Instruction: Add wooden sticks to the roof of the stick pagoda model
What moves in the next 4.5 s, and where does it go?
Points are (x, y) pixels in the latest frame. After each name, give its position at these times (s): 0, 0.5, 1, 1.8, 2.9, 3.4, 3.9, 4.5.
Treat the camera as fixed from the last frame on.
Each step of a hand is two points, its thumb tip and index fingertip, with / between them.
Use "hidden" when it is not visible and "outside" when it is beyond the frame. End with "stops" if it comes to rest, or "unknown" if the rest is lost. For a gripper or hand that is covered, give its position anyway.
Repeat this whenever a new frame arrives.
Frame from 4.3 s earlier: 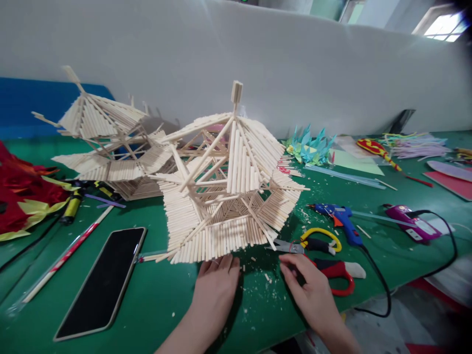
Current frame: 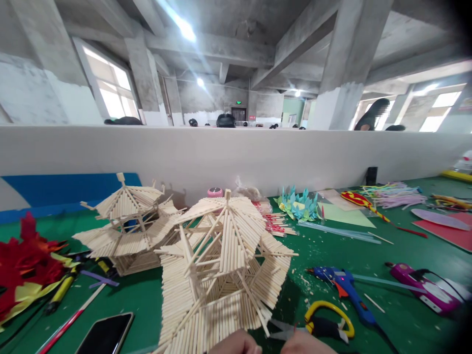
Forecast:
short wooden stick: hidden hidden (252, 273) (251, 267) (250, 262) (251, 262) (246, 261) (246, 260)

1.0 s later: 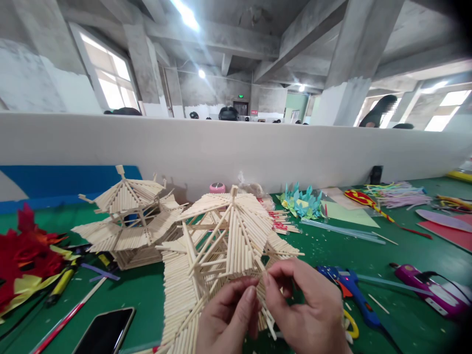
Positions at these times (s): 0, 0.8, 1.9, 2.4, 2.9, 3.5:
short wooden stick: (260, 275) (260, 268) (259, 263) (259, 263) (255, 262) (255, 261)
left hand: (260, 292)/(257, 284) (264, 280)/(269, 273) (267, 269)/(268, 267) (267, 269)/(266, 271) (265, 269)/(264, 277) (264, 271)/(268, 273)
right hand: (271, 276)/(268, 289) (267, 272)/(266, 282) (270, 270)/(267, 279) (270, 268)/(268, 278) (267, 272)/(252, 265) (270, 275)/(254, 263)

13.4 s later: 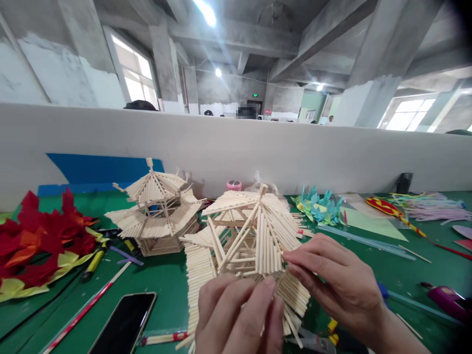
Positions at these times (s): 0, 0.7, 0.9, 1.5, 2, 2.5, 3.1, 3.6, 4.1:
short wooden stick: (281, 261) (284, 260) (285, 255) (283, 259) (282, 260) (282, 260) (288, 252) (285, 259) (282, 259)
left hand: (260, 297)/(270, 281) (277, 275)/(281, 255) (281, 271)/(284, 253) (273, 271)/(279, 257) (268, 274)/(274, 262) (267, 274)/(275, 262) (280, 267)/(284, 251) unknown
right hand: (297, 273)/(285, 262) (298, 269)/(287, 260) (298, 266)/(287, 258) (296, 269)/(288, 255) (295, 266)/(286, 259) (295, 266)/(285, 257) (297, 272)/(292, 248) (296, 266)/(286, 254) (295, 262)/(284, 254)

